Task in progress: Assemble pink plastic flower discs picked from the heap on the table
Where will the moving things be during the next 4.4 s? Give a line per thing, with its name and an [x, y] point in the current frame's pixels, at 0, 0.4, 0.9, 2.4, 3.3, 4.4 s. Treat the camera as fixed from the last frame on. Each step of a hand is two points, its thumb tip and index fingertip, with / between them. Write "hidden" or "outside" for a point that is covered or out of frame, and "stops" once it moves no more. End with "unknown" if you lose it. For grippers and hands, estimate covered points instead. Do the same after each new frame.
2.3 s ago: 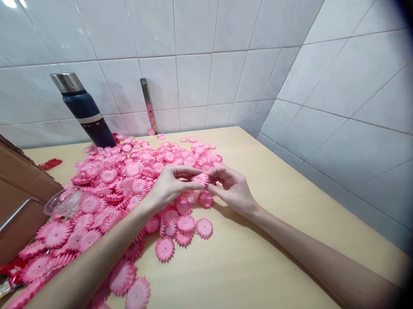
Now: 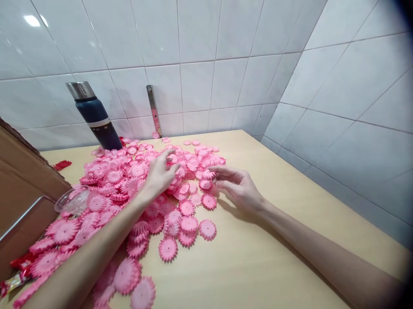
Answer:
stack of pink flower discs: [209, 175] [220, 171] [221, 176] [213, 184] [212, 183] [212, 187]
left hand: [183, 163]/[178, 153] [204, 182]/[205, 173] [215, 193]/[211, 173] [201, 175]/[197, 164] [206, 179]/[205, 176] [216, 190]/[212, 183]
right hand: [214, 182]/[209, 171] [219, 171]/[219, 172] [217, 175]/[216, 170] [209, 187]/[214, 181] [212, 186]/[216, 180] [209, 192]/[216, 180]

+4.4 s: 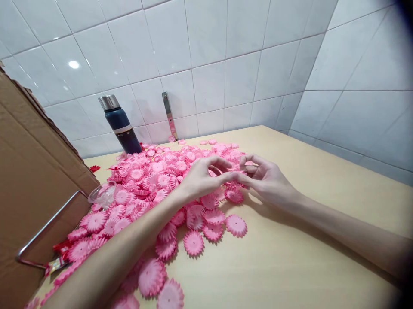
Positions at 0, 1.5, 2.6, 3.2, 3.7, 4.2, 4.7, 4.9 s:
left hand: [243, 175]/[236, 172] [230, 167]/[226, 171] [240, 176]/[236, 181] [220, 162]/[216, 160] [242, 179]/[238, 181] [231, 172]/[228, 178] [222, 160]/[216, 158] [238, 172]/[229, 175]

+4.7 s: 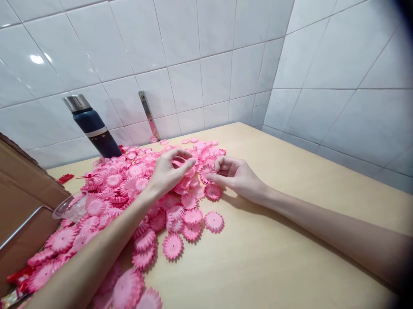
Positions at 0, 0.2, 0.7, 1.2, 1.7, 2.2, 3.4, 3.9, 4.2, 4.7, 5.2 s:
left hand: [196, 161]/[192, 158] [211, 172]/[204, 174] [215, 181]/[209, 186] [211, 178]/[207, 183] [187, 153]/[183, 154] [216, 175]/[210, 177] [217, 179]/[208, 176] [218, 187]/[212, 187] [195, 161]/[191, 165] [207, 170]/[201, 170] [213, 177]/[205, 177]

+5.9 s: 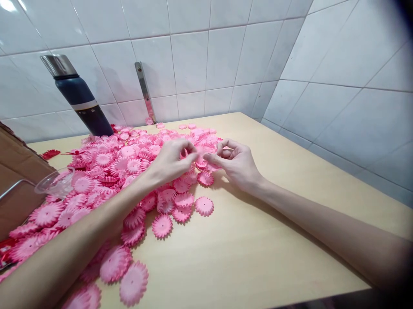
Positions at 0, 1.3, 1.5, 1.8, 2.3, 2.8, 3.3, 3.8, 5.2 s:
stack of pink flower discs: [205, 154] [212, 153] [215, 155] [212, 151] [208, 153] hidden hidden hidden hidden
left hand: [197, 153]/[194, 158] [213, 165]/[207, 167] [197, 145]/[191, 150] [177, 138]/[171, 126] [207, 157]/[203, 151] [201, 142]/[192, 141] [206, 157]/[199, 150] [200, 150]/[199, 147] [201, 151]/[197, 157]
right hand: [206, 159]/[220, 158] [208, 155]/[221, 156] [209, 153]/[221, 155] [207, 152]/[205, 149] [207, 158]/[203, 149] [206, 151]/[207, 139] [209, 157]/[203, 153] [207, 160]/[198, 152] [203, 165]/[199, 156]

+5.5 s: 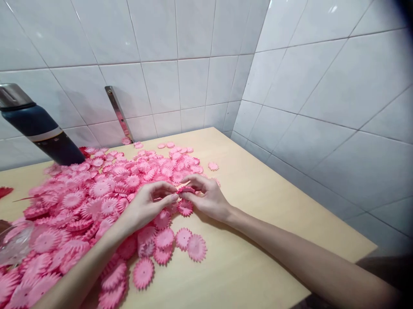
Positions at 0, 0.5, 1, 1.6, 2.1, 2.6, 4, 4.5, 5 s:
stack of pink flower discs: [185, 191] [182, 197] [186, 199] [187, 194] [181, 187] [184, 183] hidden hidden hidden
stack of pink flower discs: hidden hidden hidden hidden hidden hidden [166, 232] [167, 227] [178, 224]
left hand: [181, 195]/[179, 192] [184, 204]/[180, 194] [181, 195]/[177, 200] [161, 177]/[154, 180] [177, 191]/[173, 185] [180, 191]/[179, 189] [169, 228]/[170, 227] [169, 219]/[172, 222] [179, 214]/[184, 212]
right hand: [182, 194]/[180, 183] [179, 201]/[184, 193] [179, 202]/[182, 192] [179, 194]/[187, 200] [180, 193]/[181, 189] [185, 187]/[187, 182] [323, 174]/[287, 173] [337, 137]/[308, 143] [265, 127]/[265, 122]

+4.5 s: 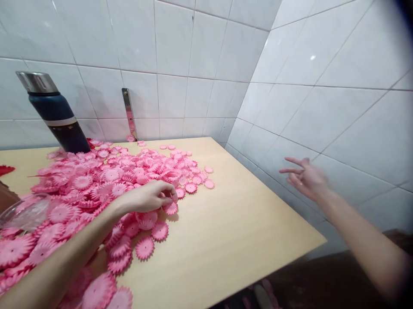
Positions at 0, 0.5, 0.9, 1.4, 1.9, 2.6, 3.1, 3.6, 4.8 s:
stack of pink flower discs: [170, 207] [180, 205] [179, 187] [185, 186] [190, 187] [208, 173] [212, 160] [190, 145] [182, 154]
left hand: [173, 200]/[174, 204] [182, 197]/[185, 197] [181, 185]/[182, 185] [186, 188]/[185, 185] [191, 190]/[191, 191] [171, 149]/[170, 153] [164, 183]/[166, 183] [179, 156]/[175, 152] [183, 158]/[180, 154]
right hand: [303, 153]/[284, 156] [254, 139]/[254, 135] [180, 183]/[178, 174] [181, 182]/[187, 179] [185, 182]/[192, 189] [206, 160]/[211, 176] [207, 159]/[213, 157] [180, 150]/[188, 143] [179, 158]/[180, 151]

